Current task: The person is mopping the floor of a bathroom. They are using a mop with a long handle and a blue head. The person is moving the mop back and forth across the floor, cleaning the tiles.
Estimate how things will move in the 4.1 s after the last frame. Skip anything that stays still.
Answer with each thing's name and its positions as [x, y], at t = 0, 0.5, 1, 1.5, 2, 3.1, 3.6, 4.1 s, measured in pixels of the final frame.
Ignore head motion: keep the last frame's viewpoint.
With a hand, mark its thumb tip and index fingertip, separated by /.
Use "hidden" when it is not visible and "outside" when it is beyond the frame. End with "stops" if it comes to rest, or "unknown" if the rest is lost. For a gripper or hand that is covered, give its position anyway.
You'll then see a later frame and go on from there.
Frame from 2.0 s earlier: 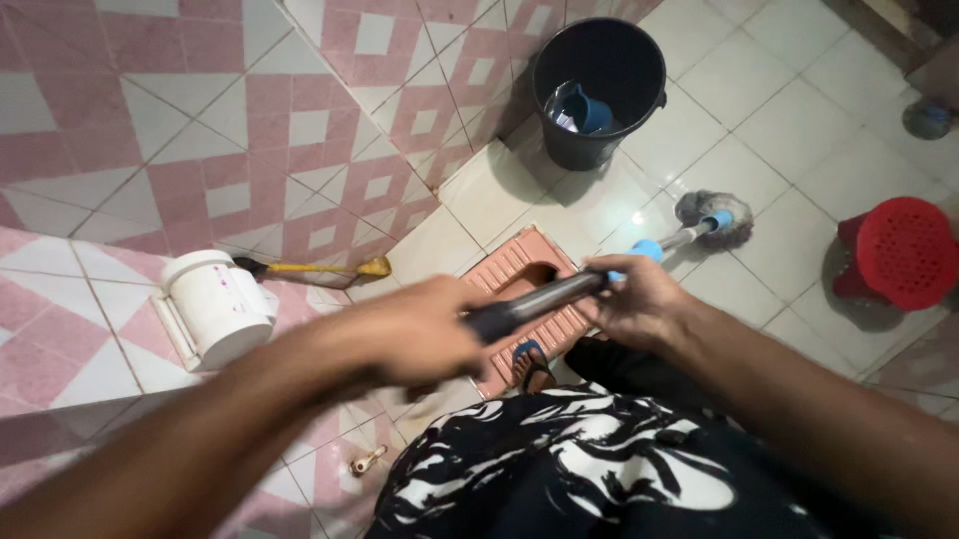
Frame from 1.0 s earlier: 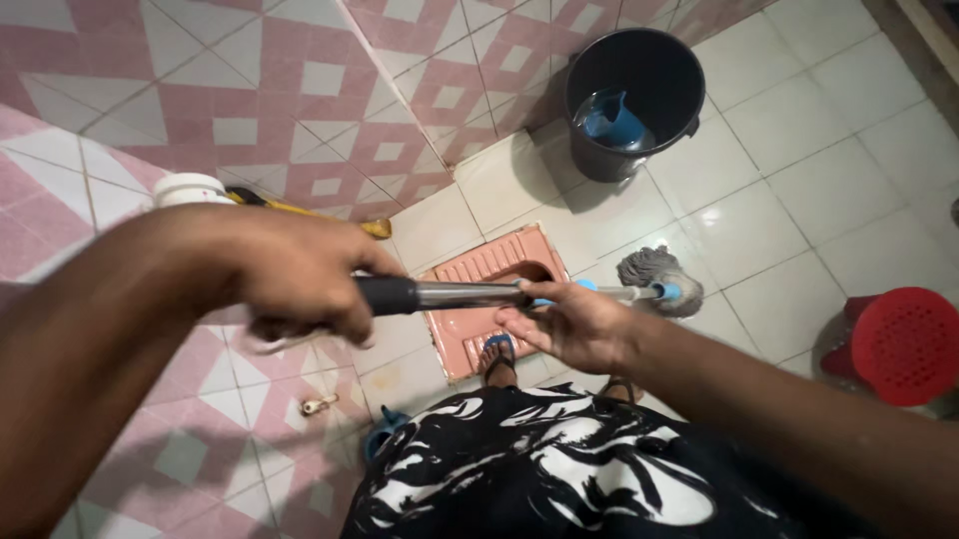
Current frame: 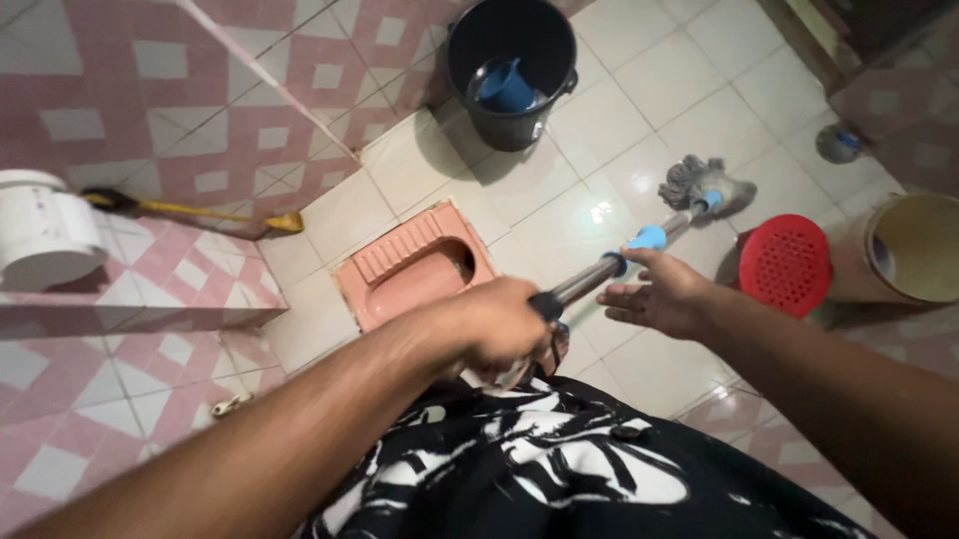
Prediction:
long-handled mop with grey strings and blue fittings: [646, 243] [546, 314] [426, 449] [510, 430] [714, 264] [549, 389] [429, 413] [474, 297]
left hand: [542, 344]/[546, 339] [342, 519]/[381, 440] outside outside [640, 314]/[625, 318] outside/[445, 534] outside [339, 433]/[333, 406]
right hand: [626, 250]/[636, 276] [527, 294]/[518, 307] [433, 388]/[425, 410] [514, 393]/[508, 405] [681, 264]/[663, 287] [532, 366]/[532, 388] [432, 398]/[443, 419] [476, 263]/[471, 284]

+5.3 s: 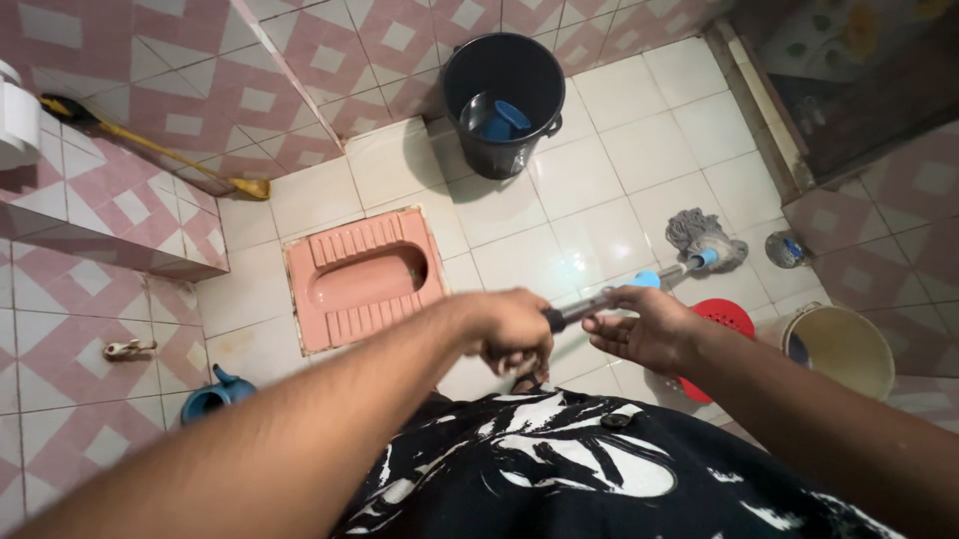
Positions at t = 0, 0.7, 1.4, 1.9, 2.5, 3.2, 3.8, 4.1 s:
long-handled mop with grey strings and blue fittings: [640, 284] [443, 310] [402, 264] [533, 154] [719, 85] [602, 15] outside outside
left hand: [545, 356]/[547, 346] [295, 416]/[335, 387] [284, 355]/[283, 344] [451, 187]/[438, 189] [685, 131]/[677, 131] [530, 50]/[520, 54] outside [254, 2]/[282, 33]
right hand: [610, 297]/[601, 303] [419, 328]/[413, 349] [402, 300]/[402, 300] [524, 179]/[508, 192] [696, 102]/[682, 120] [553, 48]/[542, 75] [427, 33]/[422, 84] [391, 44]/[390, 81]

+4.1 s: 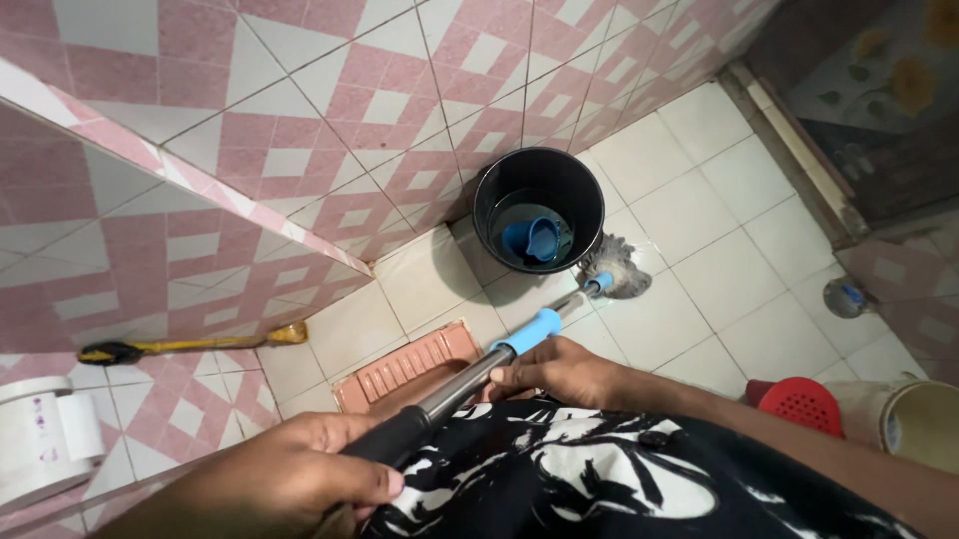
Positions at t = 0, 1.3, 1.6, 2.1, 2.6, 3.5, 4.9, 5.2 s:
long-handled mop with grey strings and blue fittings: [532, 331] [708, 303] [749, 333] [768, 372] [872, 331] [934, 261] [936, 292] outside
left hand: [392, 486]/[410, 467] [674, 422]/[666, 427] [702, 444]/[703, 445] [710, 466]/[690, 440] [833, 384]/[824, 382] [930, 234]/[922, 230] [906, 336]/[896, 320] outside
right hand: [495, 370]/[491, 387] [657, 310]/[659, 319] [699, 336]/[696, 346] [719, 375]/[708, 385] [791, 325]/[753, 339] [821, 283]/[824, 283] [856, 302]/[833, 308] outside

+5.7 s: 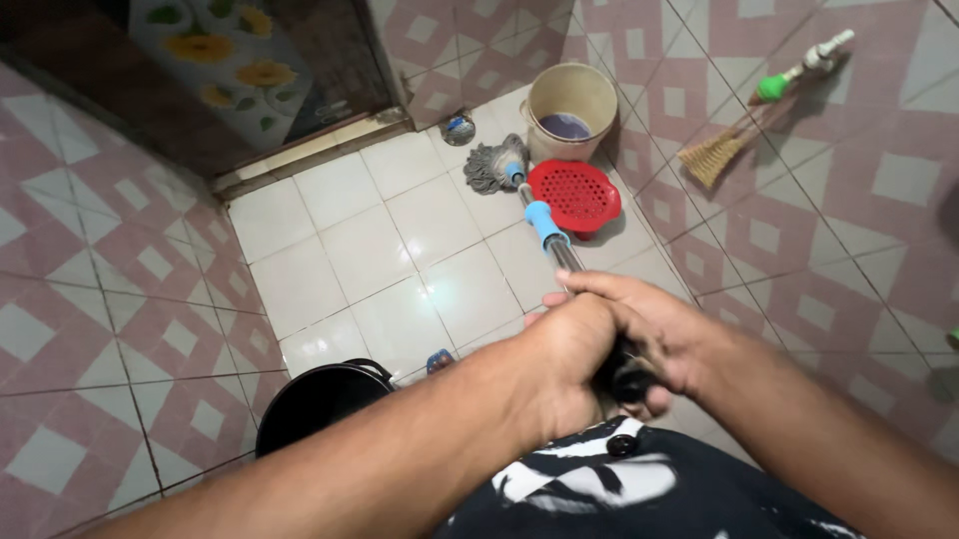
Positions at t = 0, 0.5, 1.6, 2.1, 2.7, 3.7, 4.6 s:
long-handled mop with grey strings and blue fittings: [544, 223] [571, 280] outside outside outside outside [581, 522]
left hand: [651, 324]/[657, 338] [591, 329]/[557, 331] outside outside outside outside outside
right hand: [569, 277]/[555, 310] [620, 410]/[621, 389] outside outside outside outside outside

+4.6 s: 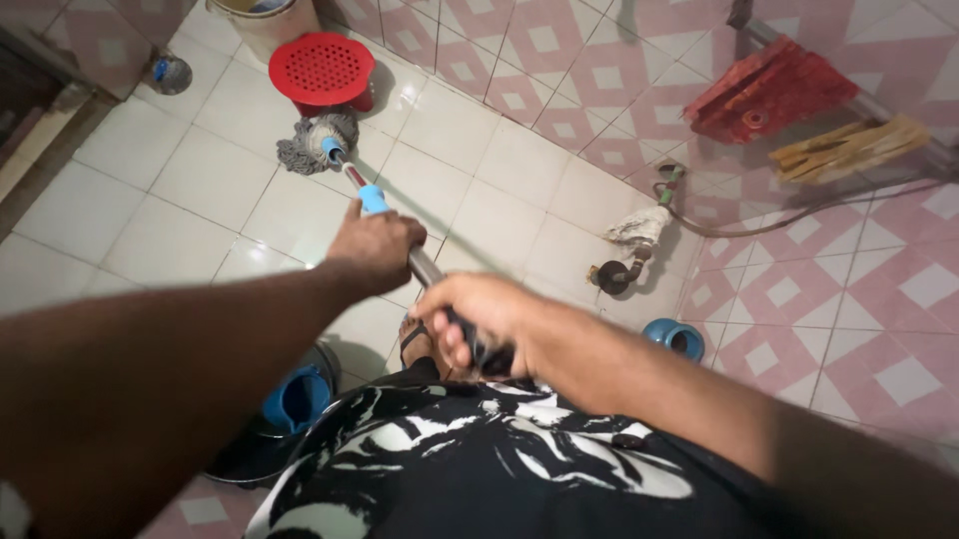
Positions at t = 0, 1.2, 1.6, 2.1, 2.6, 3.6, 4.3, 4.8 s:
long-handled mop with grey strings and blue fittings: [373, 201] [630, 408] [572, 346] [410, 223] [270, 149] [534, 355] [592, 394] [434, 287]
left hand: [401, 267]/[412, 255] [643, 400]/[650, 394] [601, 367]/[610, 362] [450, 262]/[460, 252] [333, 277]/[308, 244] [577, 349]/[583, 378] [670, 395]/[639, 373] [495, 282]/[478, 265]
right hand: [414, 312]/[443, 317] [935, 529]/outside [800, 473]/[774, 463] [534, 307]/[513, 290] [360, 199]/[369, 196] [772, 502]/[724, 450] [830, 538]/[793, 454] [584, 367]/[566, 309]

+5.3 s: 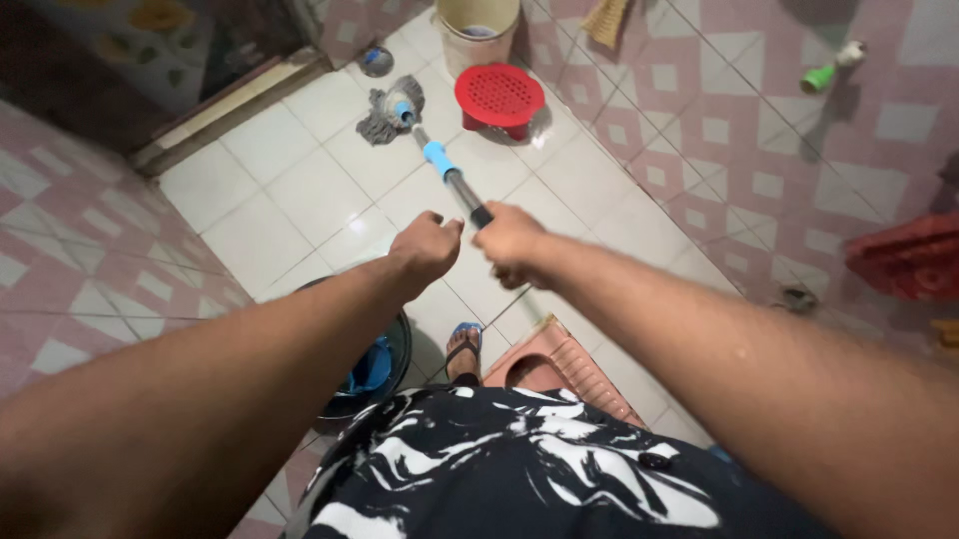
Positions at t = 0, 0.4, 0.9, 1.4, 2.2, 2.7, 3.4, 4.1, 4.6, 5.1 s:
long-handled mop with grey strings and blue fittings: [439, 159] [471, 184] [562, 315] [688, 487] [613, 462] [514, 363] [510, 350] [529, 388] [500, 348] [389, 216]
left hand: [456, 223]/[435, 222] [477, 289]/[456, 275] [583, 379]/[550, 309] [729, 513]/[717, 474] [650, 468]/[653, 442] [557, 393]/[573, 346] [566, 408]/[576, 412] [571, 479]/[584, 455] [537, 412]/[540, 384] [450, 308]/[411, 241]
right hand: [472, 238]/[469, 224] [541, 267]/[530, 249] [694, 454]/[672, 392] outside outside [682, 499]/[652, 444] outside/[699, 502] outside [620, 530]/[604, 460] [431, 261]/[436, 271]

